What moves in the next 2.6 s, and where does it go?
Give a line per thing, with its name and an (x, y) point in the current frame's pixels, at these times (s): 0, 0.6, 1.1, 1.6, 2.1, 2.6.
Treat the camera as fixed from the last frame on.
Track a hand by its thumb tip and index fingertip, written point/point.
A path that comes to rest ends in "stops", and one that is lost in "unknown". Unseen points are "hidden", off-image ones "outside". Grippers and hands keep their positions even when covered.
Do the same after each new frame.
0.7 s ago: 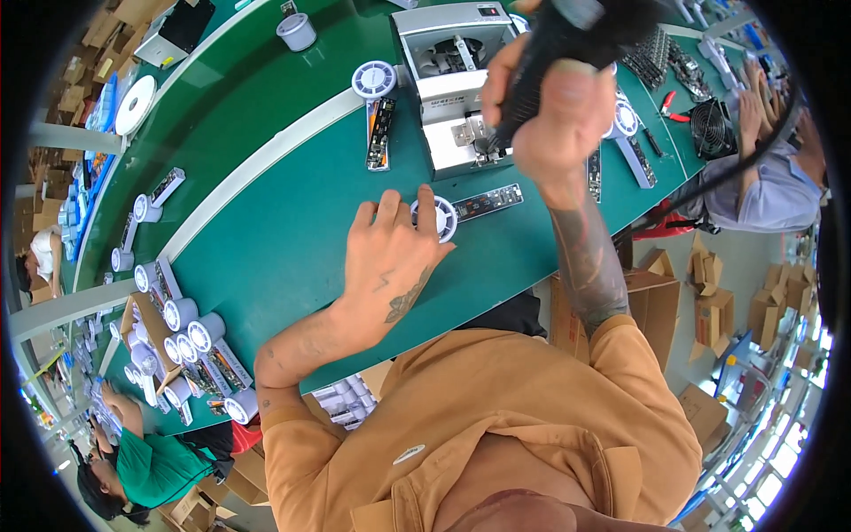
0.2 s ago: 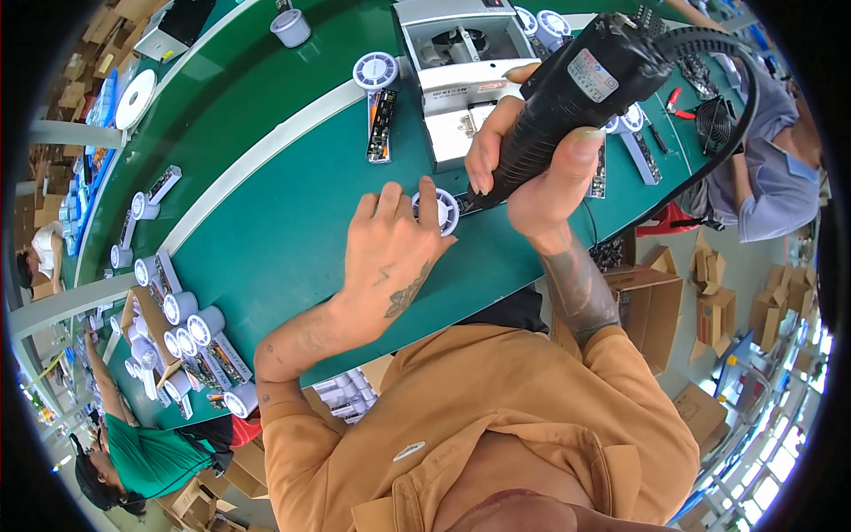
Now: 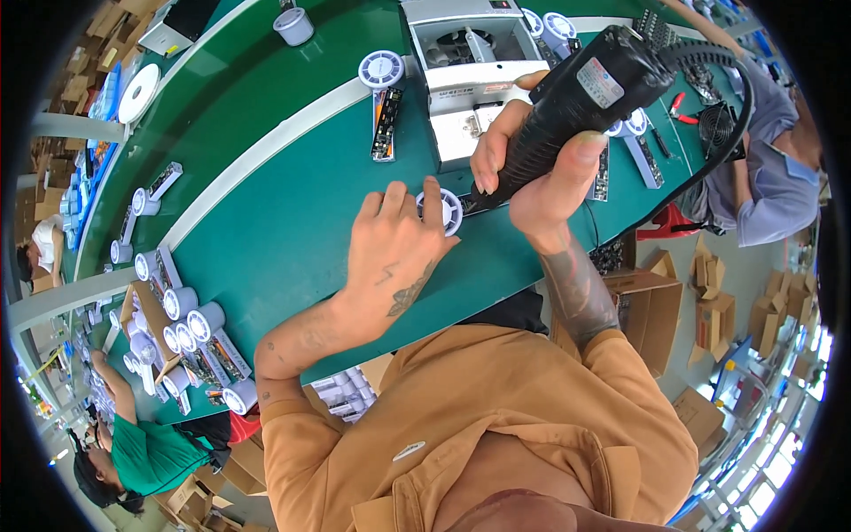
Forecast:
black electric screwdriver: (569, 114) (568, 145) (603, 173) (594, 204) (679, 129) (611, 75)
lavender handheld fan with exposed circuit board: (452, 209) (452, 204) (228, 129) (210, 119) stops
lavender handheld fan with exposed circuit board: (293, 23) (293, 23) (293, 23) (280, 9) (498, 106) (462, 216)
left hand: (443, 245)/(430, 188) (443, 240)/(431, 187) (225, 167)/(200, 147) (294, 17)/(274, 25) (322, 164)/(333, 132) (432, 246)/(452, 228)
right hand: (606, 150)/(517, 75) (581, 206)/(492, 114) (652, 181)/(594, 132) (632, 212)/(583, 171) (720, 175)/(635, 81) (624, 103)/(557, 56)

